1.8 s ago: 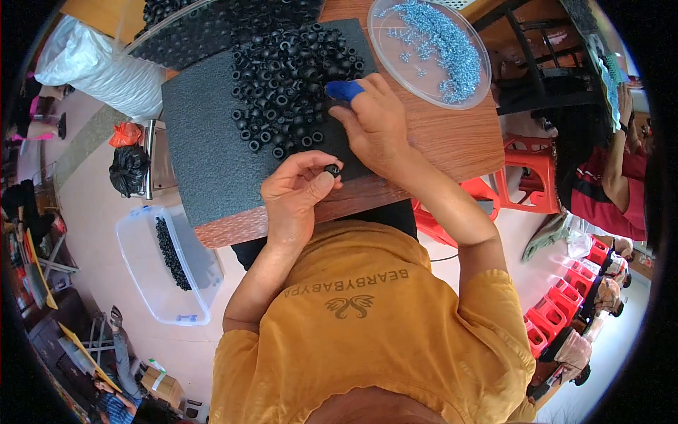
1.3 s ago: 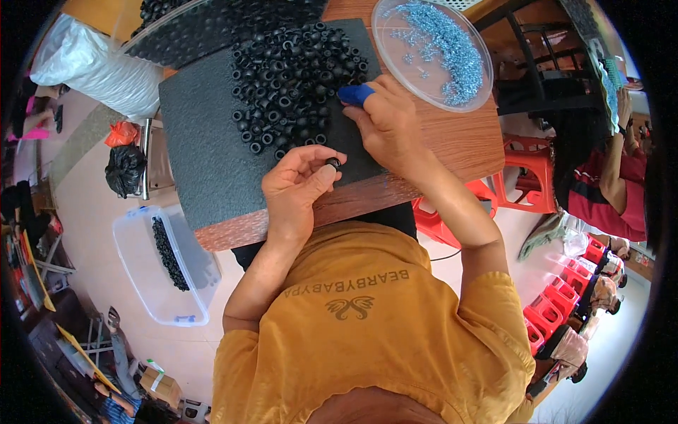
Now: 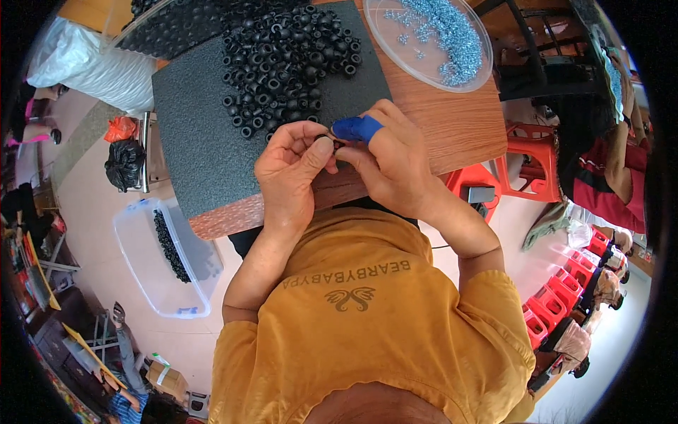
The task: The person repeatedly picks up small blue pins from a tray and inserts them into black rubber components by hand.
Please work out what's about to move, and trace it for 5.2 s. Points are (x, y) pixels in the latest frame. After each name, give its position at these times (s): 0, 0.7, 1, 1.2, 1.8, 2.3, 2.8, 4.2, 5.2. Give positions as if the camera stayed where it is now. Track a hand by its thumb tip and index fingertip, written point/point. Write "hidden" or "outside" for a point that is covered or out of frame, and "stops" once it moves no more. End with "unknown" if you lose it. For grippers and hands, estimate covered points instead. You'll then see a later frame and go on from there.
black rubber cap: (323, 141) (336, 141) (340, 138) (340, 139) (343, 143) (342, 146) (344, 148) (349, 148) (353, 146)
black rubber ring piece: (338, 144) (348, 140) (355, 132) (354, 136) (355, 139) (353, 142) (354, 144) (357, 143) hidden
left hand: (326, 141)/(321, 126) (334, 141)/(330, 128) (336, 141)/(337, 123) (335, 143)/(339, 122) (340, 146)/(343, 130) (341, 147)/(348, 136) (344, 146)/(352, 137) (349, 148)/(353, 139) (350, 146)/(356, 143)
right hand: (347, 154)/(353, 139) (358, 144)/(359, 122) (365, 135)/(370, 111) (365, 137)/(369, 116) (367, 139)/(367, 118) (366, 138)/(364, 124) (366, 140)/(363, 124) (367, 141)/(368, 123) (368, 151)/(365, 135)

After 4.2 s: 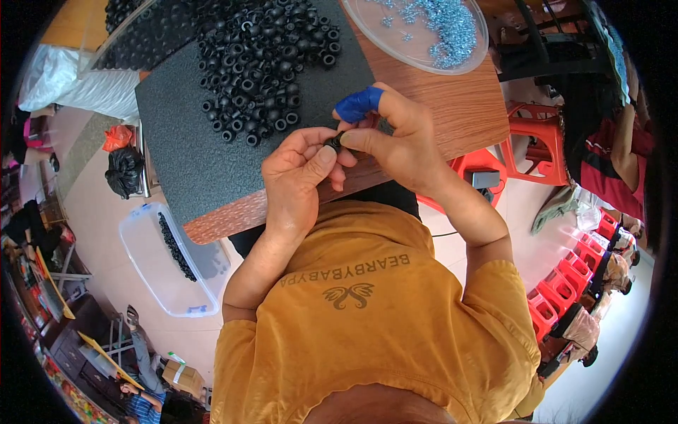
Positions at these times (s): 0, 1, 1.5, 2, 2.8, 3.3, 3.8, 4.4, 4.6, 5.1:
black rubber cap: (332, 144) (335, 142) (335, 137) (333, 128) (337, 145) stops
left hand: (332, 144)/(337, 133) (332, 142)/(340, 138) (327, 135)/(333, 134) (325, 129)/(330, 126) (327, 139)/(338, 138) (334, 144)/(343, 139) (330, 143)/(346, 151) (329, 146)/(343, 154) (327, 144)/(340, 146) (333, 145)/(345, 151)
right hand: (350, 135)/(350, 116) (351, 146)/(344, 130) (340, 164)/(354, 142) (336, 149)/(340, 118) (337, 158)/(358, 149) (350, 171)/(360, 163) (343, 156)/(364, 149) (351, 174)/(366, 162) (346, 162)/(361, 156) (351, 168)/(365, 158)

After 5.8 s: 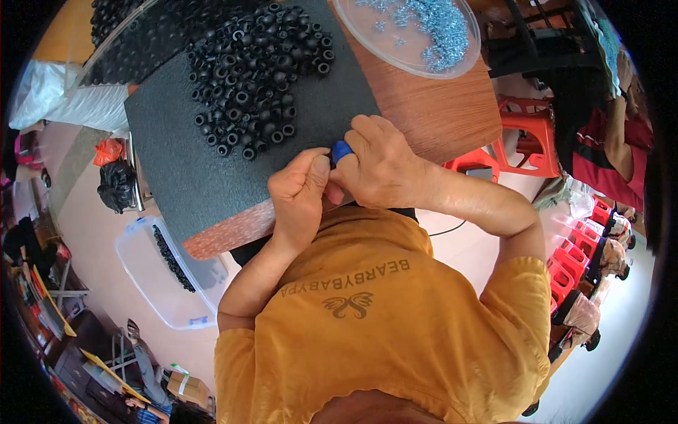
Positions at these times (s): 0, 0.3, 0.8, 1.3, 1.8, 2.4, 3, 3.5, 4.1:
black rubber cap: (329, 158) (327, 160) (323, 154) (326, 146) (324, 159) (325, 136) hidden hidden hidden
black rubber ring piece: (335, 161) (333, 161) (330, 152) (331, 145) (331, 141) (333, 137) hidden hidden hidden
left hand: (326, 158)/(340, 160) (320, 158)/(334, 156) (320, 153)/(324, 144) (331, 150)/(325, 130) (329, 158)/(319, 141) (322, 137)/(327, 127) (374, 125)/(384, 111) (397, 133)/(396, 127) (397, 139)/(399, 131)
right hand: (347, 179)/(360, 167) (340, 172)/(361, 161) (340, 161)/(353, 147) (340, 126)/(336, 161) (331, 142)/(336, 176) (351, 115)/(334, 153) (419, 131)/(407, 130) (458, 120)/(448, 117) (427, 107)/(422, 104)

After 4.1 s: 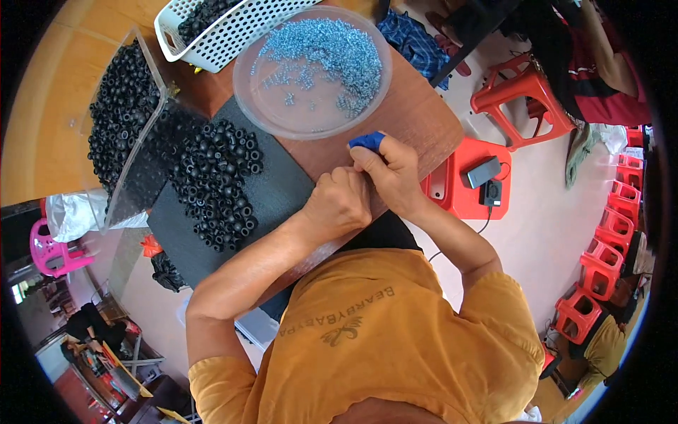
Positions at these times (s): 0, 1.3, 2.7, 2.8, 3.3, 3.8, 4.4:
left hand: (352, 189)/(349, 182) (296, 198)/(313, 206) (237, 248)/(229, 242) (236, 253)/(230, 244) (236, 255)/(229, 251) stops
right hand: (358, 153)/(354, 151) (329, 215)/(329, 209) (324, 98)/(326, 90) (326, 101)/(326, 95) (317, 97)/(318, 91) (322, 107)/(318, 102) (306, 115)/(309, 104)

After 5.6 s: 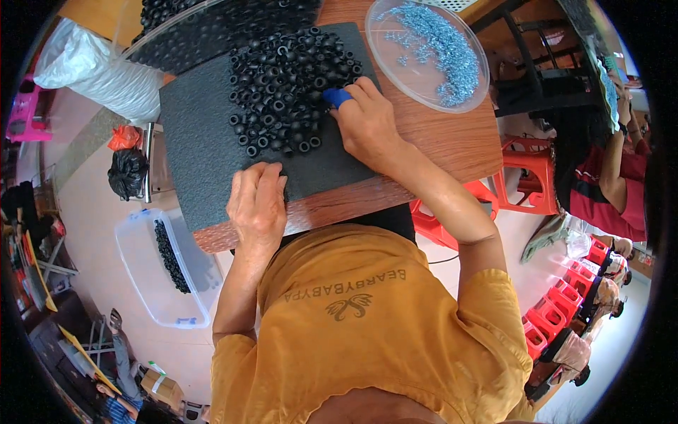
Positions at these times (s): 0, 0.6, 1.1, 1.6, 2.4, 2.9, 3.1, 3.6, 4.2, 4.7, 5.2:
small blue metal spring: hidden (334, 127) (334, 124) (342, 116) (343, 127) (354, 151) (356, 151) (344, 134) (339, 132) (335, 130) (343, 127)
small blue metal spring: hidden (333, 122) (333, 123) (341, 116) (342, 128) (357, 151) (360, 151) (349, 133) (345, 130) (342, 127) (338, 102)
left hand: (279, 177)/(277, 166) (279, 180)/(276, 166) (279, 180)/(277, 166) (276, 179)/(274, 167) (309, 163)/(305, 146) (344, 150)/(346, 136) (342, 155)/(344, 145) (340, 140)/(341, 128) (337, 135)/(338, 127) (333, 136)/(329, 137) (289, 159)/(295, 161)
right hand: (339, 111)/(337, 101) (354, 119)/(348, 102) (344, 127)/(341, 111) (351, 116)/(366, 116) (347, 124)/(352, 111) (354, 138)/(349, 127) (354, 140)/(349, 130) (345, 123)/(343, 120) (344, 126)/(343, 117) (343, 126)/(346, 114) (365, 119)/(359, 100)

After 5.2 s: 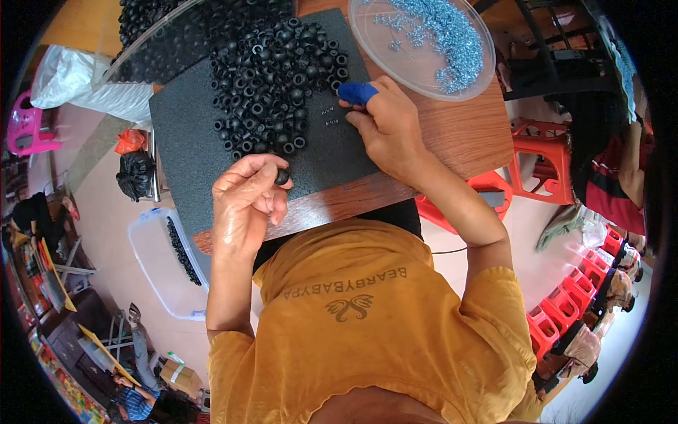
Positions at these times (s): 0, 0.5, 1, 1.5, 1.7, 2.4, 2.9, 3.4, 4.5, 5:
black rubber cap: (282, 176) (300, 178) (301, 168) (300, 170) (303, 171) (317, 168) (317, 175) (314, 181) (302, 178) (307, 176)
small blue metal spring: (332, 123) (317, 140) (301, 161) (310, 168) (310, 169) hidden hidden hidden hidden hidden
left hand: (273, 163)/(281, 163) (284, 178)/(289, 168) (295, 170)/(295, 155) (307, 180)/(290, 151) (309, 179)/(302, 158) (304, 172)/(311, 140) (309, 179)/(313, 152) (323, 191)/(311, 167) (305, 184)/(301, 165) (311, 182)/(306, 163)
right hand: (355, 113)/(346, 93) (342, 125)/(329, 112) (316, 159)/(309, 146) (323, 165)/(319, 143) (322, 167)/(318, 145) (329, 171)/(330, 151) (329, 168)/(333, 149) (321, 175)/(323, 165) (339, 98)/(327, 80) (342, 89)/(332, 71)

